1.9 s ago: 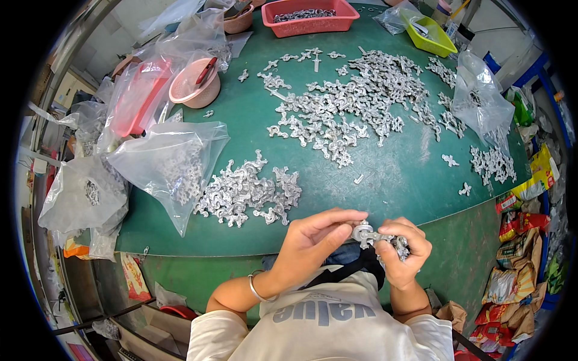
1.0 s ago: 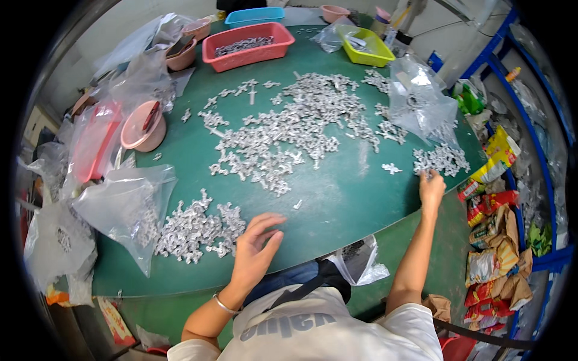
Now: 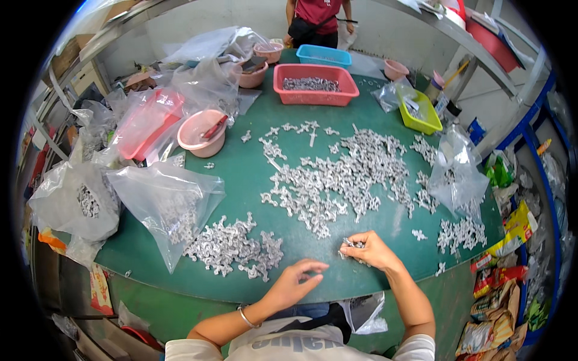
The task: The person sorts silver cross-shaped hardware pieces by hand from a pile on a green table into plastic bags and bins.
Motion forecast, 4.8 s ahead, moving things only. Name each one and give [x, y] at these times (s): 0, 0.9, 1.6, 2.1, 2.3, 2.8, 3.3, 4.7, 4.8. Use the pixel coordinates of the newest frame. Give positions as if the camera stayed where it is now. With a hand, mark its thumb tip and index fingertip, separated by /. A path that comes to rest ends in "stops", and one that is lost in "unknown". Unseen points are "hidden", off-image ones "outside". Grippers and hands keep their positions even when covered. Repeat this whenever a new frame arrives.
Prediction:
handful of silver hardware pieces: [356, 245] hidden [353, 264] [354, 282] [357, 285] [358, 288] hidden [356, 279] [357, 280]
silver cross-shaped piece: hidden hidden [337, 241] [339, 266] [341, 273] [343, 277] [251, 246] hidden hidden
left hand: [320, 278]/[326, 267] [329, 284]/[338, 274] [325, 261]/[323, 238] [320, 279]/[324, 267] [321, 287]/[326, 273] [323, 292]/[326, 277] [248, 250]/[254, 243] [311, 265]/[320, 260] [312, 266]/[320, 262]
right hand: [343, 247]/[344, 248] [340, 178]/[349, 172] [347, 237]/[345, 243] [352, 258]/[345, 260] [356, 263]/[349, 265] [356, 266]/[350, 271] [349, 202]/[352, 196] [350, 259]/[344, 257] [351, 262]/[345, 260]

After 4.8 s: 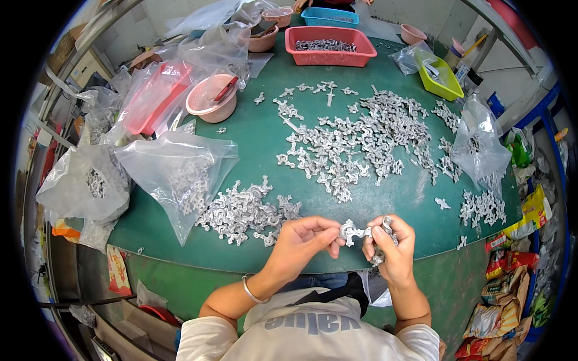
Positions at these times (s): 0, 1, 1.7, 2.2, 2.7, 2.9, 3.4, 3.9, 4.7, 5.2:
handful of silver hardware pieces: [380, 249] [367, 192] [386, 214] [385, 241] [386, 251] [386, 253] [379, 250] [370, 256] [366, 260] [356, 255]
silver cross-shaped piece: [350, 233] [254, 192] hidden hidden hidden hidden hidden hidden hidden hidden
silver cross-shaped piece: hidden hidden [358, 208] [349, 232] [350, 238] [351, 239] [347, 241] [346, 240] [346, 238] [358, 228]
left hand: [332, 232]/[340, 228] [273, 213]/[268, 207] [322, 230]/[324, 209] [333, 238]/[337, 224] [335, 244]/[341, 232] [336, 246]/[341, 232] [332, 236]/[334, 232] [332, 236]/[340, 229] [332, 232]/[339, 229] [347, 250]/[352, 233]
right hand: [374, 228]/[368, 226] [360, 191]/[362, 183] [368, 214]/[370, 204] [361, 241]/[365, 228] [362, 248]/[368, 235] [362, 249]/[368, 236] [361, 245]/[363, 247] [364, 240]/[361, 250] [371, 237]/[358, 240] [363, 231]/[351, 231]

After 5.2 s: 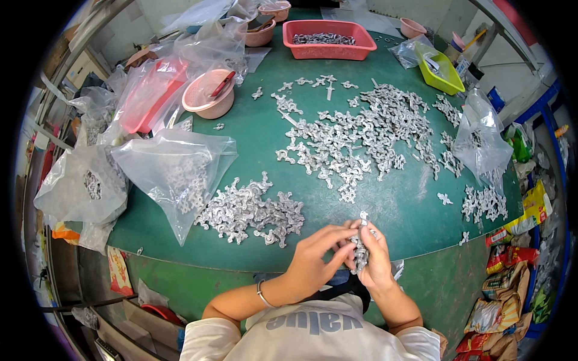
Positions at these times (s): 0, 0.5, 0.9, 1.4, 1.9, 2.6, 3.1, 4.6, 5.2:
handful of silver hardware pieces: [359, 253] [393, 233] [440, 251] [392, 278] hidden hidden hidden hidden hidden
flat silver metal strip: [289, 119] [289, 119] [289, 119] [289, 119] [289, 119] [289, 119] [288, 121] [279, 190] [395, 193]
left hand: [350, 248]/[355, 230] [337, 245]/[342, 231] [332, 246]/[337, 233] [338, 249]/[346, 240] [321, 220]/[323, 206] [305, 170]/[304, 147] [276, 124]/[285, 114] [271, 188]/[274, 187] [367, 192]/[386, 180]
right hand: [366, 228]/[354, 227] [395, 211]/[382, 202] [447, 236]/[441, 218] [400, 268]/[397, 268] [404, 271]/[408, 271] unknown

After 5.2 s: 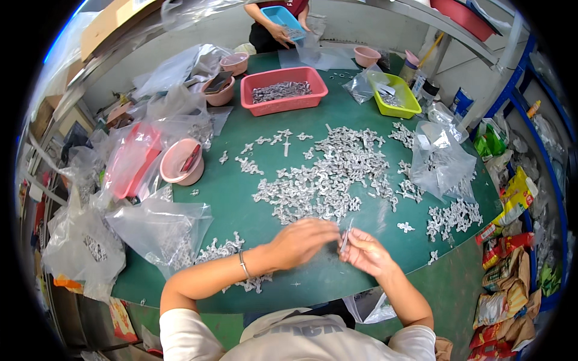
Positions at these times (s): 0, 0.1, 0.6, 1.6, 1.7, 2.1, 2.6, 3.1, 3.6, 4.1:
flat silver metal strip: [345, 239] [369, 214] [368, 189] hidden hidden hidden hidden hidden hidden hidden
flat silver metal strip: [329, 128] [329, 128] [329, 128] [329, 128] [329, 128] [329, 128] [329, 128] [329, 128] [330, 123] [338, 116]
small silver metal piece: hidden hidden hidden [351, 189] [351, 189] [329, 204] [295, 175] hidden hidden hidden
left hand: [320, 242]/[334, 231] [307, 201]/[312, 183] [306, 195]/[306, 179] [329, 214]/[336, 211] [329, 214]/[336, 211] [328, 195]/[337, 198] [299, 162]/[304, 163] [291, 108]/[283, 105] [286, 151]/[283, 145] [293, 148]/[296, 146]
right hand: [352, 232]/[345, 237] [373, 213]/[369, 213] [370, 199]/[376, 194] [344, 193]/[353, 189] [344, 193]/[353, 190] [331, 202]/[336, 197] [366, 143]/[373, 144] [373, 129]/[368, 130] [329, 128]/[336, 127] [345, 112]/[342, 116]

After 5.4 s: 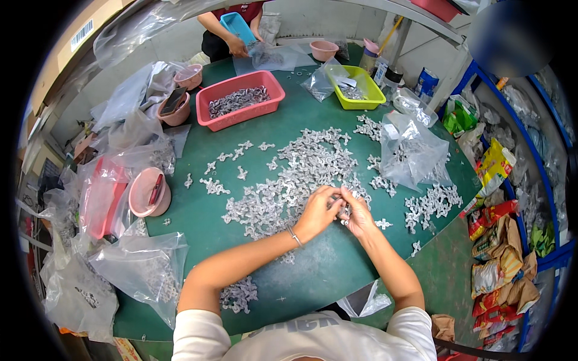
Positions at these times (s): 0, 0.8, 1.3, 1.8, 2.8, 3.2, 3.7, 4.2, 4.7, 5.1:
silver cross-shaped piece: hidden hidden hidden hidden [330, 225] [316, 276] [323, 297] [345, 310] [357, 325] [360, 329]
large pile of silver hardware pieces: [294, 185] [301, 188] [296, 188] [298, 195] [287, 203] stops
left hand: [339, 201]/[340, 191] [318, 185]/[322, 170] [295, 199]/[301, 193] [291, 195]/[297, 179] [292, 275]/[303, 261] [306, 290]/[310, 274] [310, 305]/[309, 289] [330, 319]/[330, 309] [344, 337]/[344, 324] [345, 342]/[349, 327]
right hand: [342, 188]/[339, 195] [410, 142]/[418, 134] [334, 176]/[335, 162] [335, 232]/[333, 227] [332, 228]/[333, 219] [323, 279]/[322, 267] [334, 300]/[329, 288] [356, 313]/[351, 301] [368, 328]/[363, 314] [373, 332]/[365, 319]

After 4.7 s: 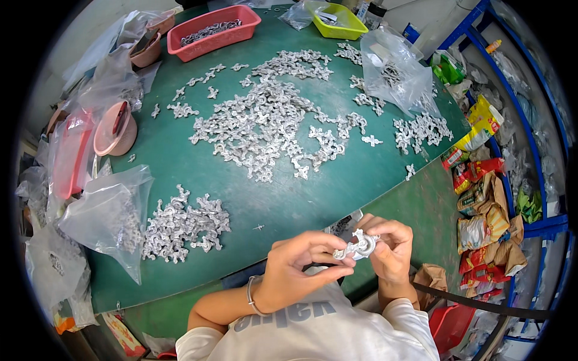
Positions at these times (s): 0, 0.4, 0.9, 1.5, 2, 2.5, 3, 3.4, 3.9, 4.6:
silver cross-shaped piece: [359, 245] [364, 252] [362, 251] [360, 251] [358, 249] [356, 246] [353, 249] [355, 248] [361, 182] hidden
left hand: [343, 266]/[343, 246] [346, 274]/[349, 250] [344, 276]/[350, 250] [340, 273]/[344, 248] [333, 257]/[345, 253] [330, 251]/[344, 254] [336, 266]/[341, 242] [332, 258]/[342, 248] [333, 239]/[334, 212] [311, 227]/[314, 213]
right hand: [376, 250]/[365, 231] [384, 253]/[369, 236] [382, 251]/[366, 236] [377, 250]/[363, 236] [372, 238]/[368, 243] [373, 238]/[366, 241] [366, 241]/[362, 236] [363, 242]/[362, 237] [375, 183]/[372, 181] [403, 173]/[412, 161]

